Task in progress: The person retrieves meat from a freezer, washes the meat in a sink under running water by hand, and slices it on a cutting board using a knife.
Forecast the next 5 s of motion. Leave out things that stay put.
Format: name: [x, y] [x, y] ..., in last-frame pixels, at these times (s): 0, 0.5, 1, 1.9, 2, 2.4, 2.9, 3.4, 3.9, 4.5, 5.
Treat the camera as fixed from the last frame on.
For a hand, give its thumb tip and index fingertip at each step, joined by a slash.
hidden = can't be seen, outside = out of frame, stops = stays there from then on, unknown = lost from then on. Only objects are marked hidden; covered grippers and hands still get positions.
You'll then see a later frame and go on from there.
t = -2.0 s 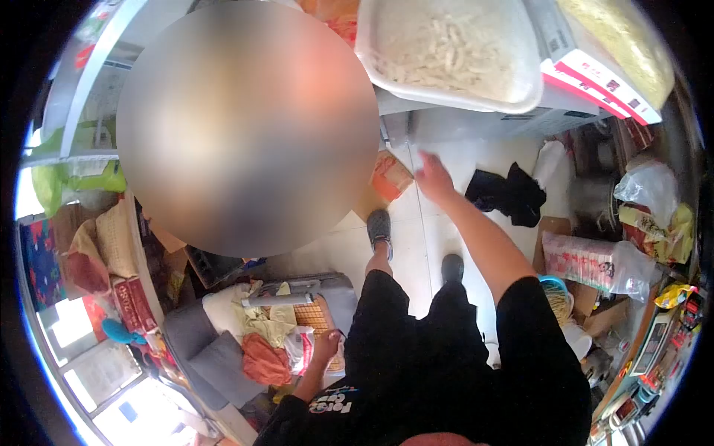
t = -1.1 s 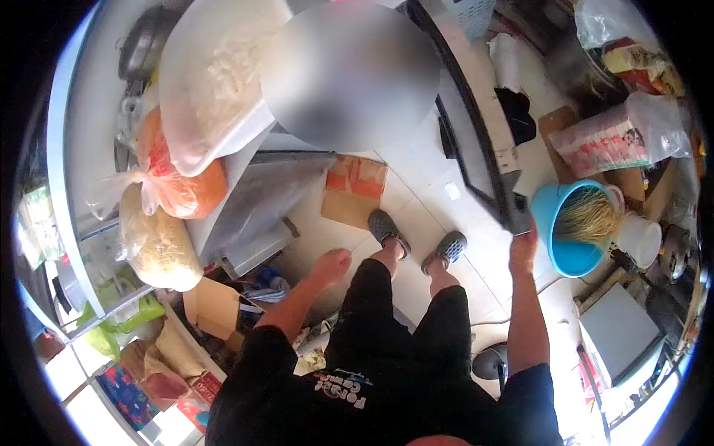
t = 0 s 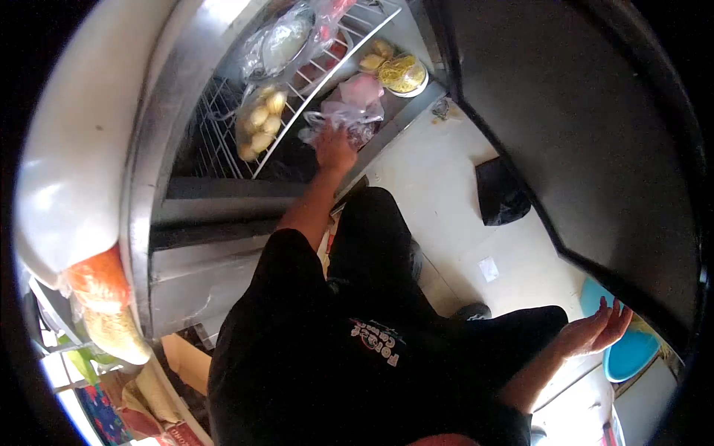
stainless steel freezer door: [580, 151] [562, 145] [560, 141] [569, 126] stops
square slab of pork belly: hidden hidden hidden hidden hidden [368, 87] [364, 90] [328, 119] [388, 145] [499, 241] [556, 292]
clear plastic meat bag: [331, 13] [331, 13] [331, 13] [331, 13] [331, 13] [331, 13] [331, 13] [331, 13] [331, 13] outside [340, 2]
left hand: [351, 144]/[341, 123] [303, 142]/[299, 144] [312, 136]/[308, 126] [354, 93]/[344, 87] [350, 89]/[343, 83] [374, 93]/[369, 90] [372, 90]/[367, 88] [317, 125]/[310, 122] [370, 149]/[376, 135] outside outside
right hand: [611, 312]/[628, 307] [583, 288]/[594, 277] [565, 269]/[570, 258] [546, 258]/[543, 252] [545, 258]/[542, 252] [541, 257]/[537, 252] [538, 255]/[535, 248] [531, 247]/[528, 242] [429, 172]/[435, 147] [514, 252]/[520, 233] [564, 313]/[571, 296]

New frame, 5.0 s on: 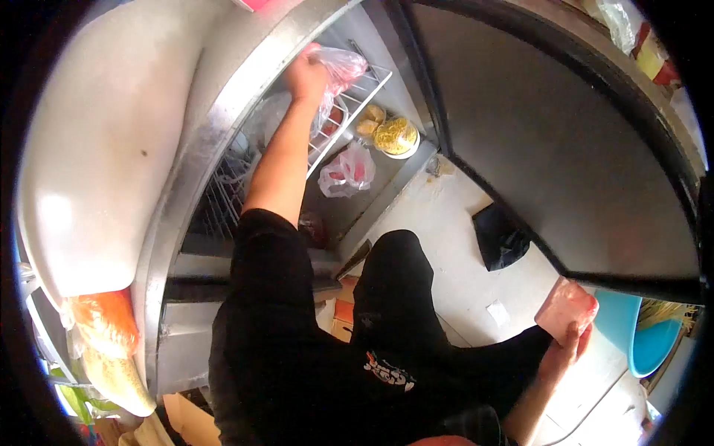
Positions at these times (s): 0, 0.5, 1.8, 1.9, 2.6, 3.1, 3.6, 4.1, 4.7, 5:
stainless steel freezer door: [558, 151] [558, 151] [437, 207] [348, 257] [348, 257] hidden hidden hidden hidden hidden
square slab of pork belly: [567, 310] [597, 331] outside outside hidden hidden hidden hidden hidden hidden
clear plastic meat bag: [338, 69] [378, 78] hidden hidden hidden hidden hidden hidden hidden hidden
handful of raw meat pieces: [344, 71] [385, 85] hidden hidden hidden hidden hidden hidden hidden hidden
left hand: [320, 59]/[317, 49] [332, 53]/[342, 37] unknown
right hand: [578, 326]/[582, 309] [606, 350]/[609, 333] outside/[502, 444] outside unknown

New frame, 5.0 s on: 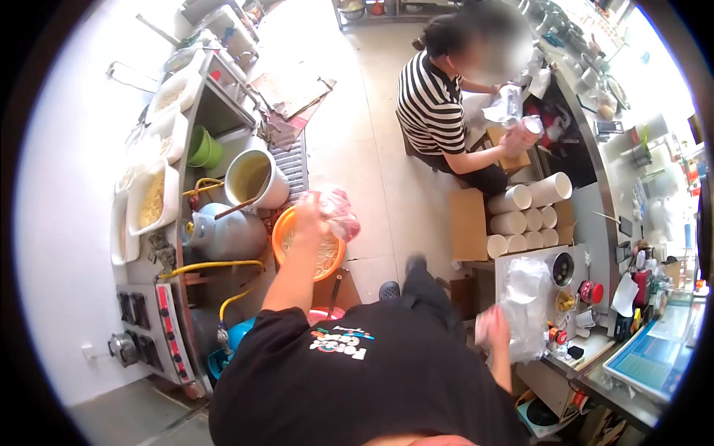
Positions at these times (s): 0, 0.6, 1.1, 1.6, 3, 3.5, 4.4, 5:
square slab of pork belly: [485, 328] [338, 54] [326, 3] outside outside outside outside outside
clear plastic meat bag: [337, 215] [265, 121] [257, 41] [244, 11] outside outside outside outside
handful of raw meat pieces: [343, 224] [271, 118] [260, 39] [247, 8] outside outside outside outside
left hand: [330, 195]/[328, 195] [245, 106]/[246, 105] [245, 33]/[245, 32] [237, 5]/[238, 5] outside outside outside outside
right hand: [487, 334]/[488, 330] [343, 42]/[340, 37] outside outside outside outside outside outside

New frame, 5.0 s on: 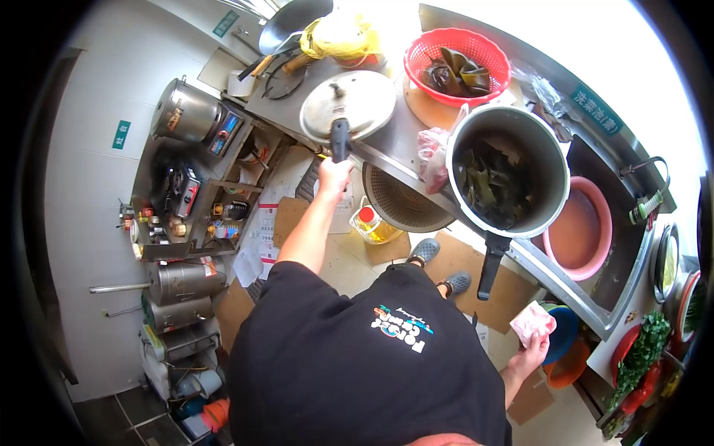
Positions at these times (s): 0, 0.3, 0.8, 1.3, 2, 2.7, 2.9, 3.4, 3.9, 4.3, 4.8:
square slab of pork belly: [533, 323] [535, 322] [529, 311] [541, 311] [537, 201] [488, 123] stops
clear plastic meat bag: [434, 157] [434, 157] [434, 157] [434, 157] [434, 157] [435, 147] [434, 155] [536, 209] [595, 248] [602, 246] [589, 236]
handful of raw meat pieces: [434, 167] [434, 167] [434, 167] [434, 167] [434, 167] [433, 153] [432, 168] [533, 215] [590, 252] [600, 249] [594, 244]
pressure cooker lid with black handle: [347, 107] [314, 107] [327, 102] [327, 102] hidden hidden hidden hidden hidden hidden hidden
pressure cooker pot with kelp: [508, 172] [508, 172] [508, 172] [503, 172] [363, 146] [359, 113] stops
left hand: [351, 162]/[346, 163] [314, 149]/[311, 152] [395, 166]/[398, 171] [490, 224]/[498, 232] [330, 203]/[340, 211] [326, 142]/[333, 150] [319, 138]/[316, 141] [536, 193]/[540, 188] [604, 238]/[601, 234] [607, 212]/[605, 219] [620, 210]/[620, 218]
right hand: [538, 333]/[543, 326] [538, 331]/[546, 324] [534, 319]/[541, 313] [549, 320]/[554, 313] [550, 205]/[550, 197] [431, 159]/[453, 135] [441, 154]/[443, 146] [559, 206]/[562, 195] [619, 253]/[619, 251] [628, 262]/[625, 252] [603, 252]/[591, 240]

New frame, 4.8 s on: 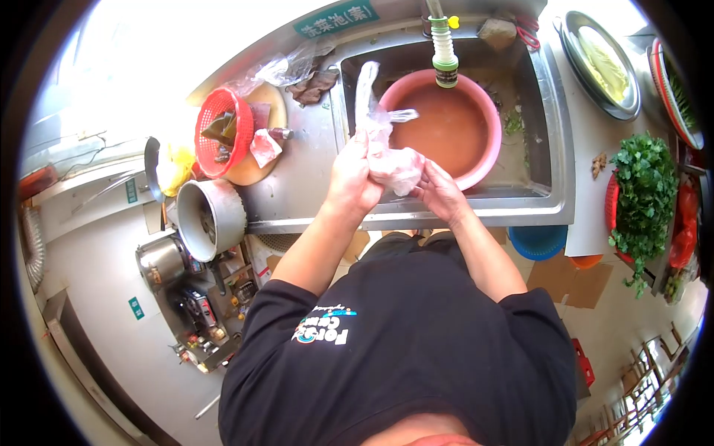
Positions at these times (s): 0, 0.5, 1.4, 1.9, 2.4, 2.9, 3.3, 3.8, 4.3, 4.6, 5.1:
clear plastic meat bag: [393, 163] [414, 149] [453, 145] [443, 130] [385, 130] [256, 137] [154, 163] hidden hidden hidden hidden
handful of raw meat pieces: [397, 171] [410, 150] [419, 154] [425, 157] hidden hidden hidden hidden [440, 155] [434, 149] [441, 163]
left hand: [360, 127]/[382, 125] [372, 132]/[376, 128] [442, 158]/[436, 139] [398, 119]/[398, 115] [355, 151]/[368, 145] [229, 177]/[227, 165] [148, 171]/[144, 173] [169, 153]/[167, 148] [224, 128]/[226, 116] [422, 138]/[418, 121] [430, 147]/[428, 145]
right hand: [430, 160]/[412, 156] [443, 141]/[440, 134] [453, 123]/[448, 116] [489, 124]/[485, 117] [391, 160]/[387, 151] [268, 168]/[269, 147] [343, 176]/[347, 166] [419, 182]/[422, 178] [441, 146]/[445, 122] [445, 151]/[447, 135] [444, 147]/[449, 140]

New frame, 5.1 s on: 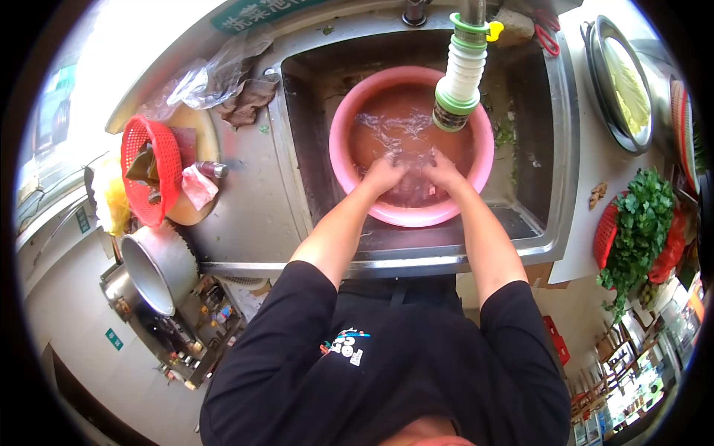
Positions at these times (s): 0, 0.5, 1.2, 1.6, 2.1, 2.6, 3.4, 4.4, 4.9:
handful of raw meat pieces: [414, 182] [410, 175] [416, 145] [423, 142] [428, 144] [424, 141] [411, 148] [405, 155] [423, 158]
left hand: [401, 166]/[399, 160] [406, 155]/[415, 161] [396, 125]/[411, 123] [401, 120]/[419, 120] [413, 124]/[438, 125] [412, 124]/[428, 122] [391, 132]/[393, 119] [389, 125]/[409, 126] [406, 129]/[432, 132]
right hand: [420, 168]/[425, 154] [417, 156]/[413, 161] [440, 143]/[444, 119] outside outside [438, 127]/[443, 103] [427, 133]/[412, 124] [405, 152]/[399, 131] [436, 153]/[439, 133]

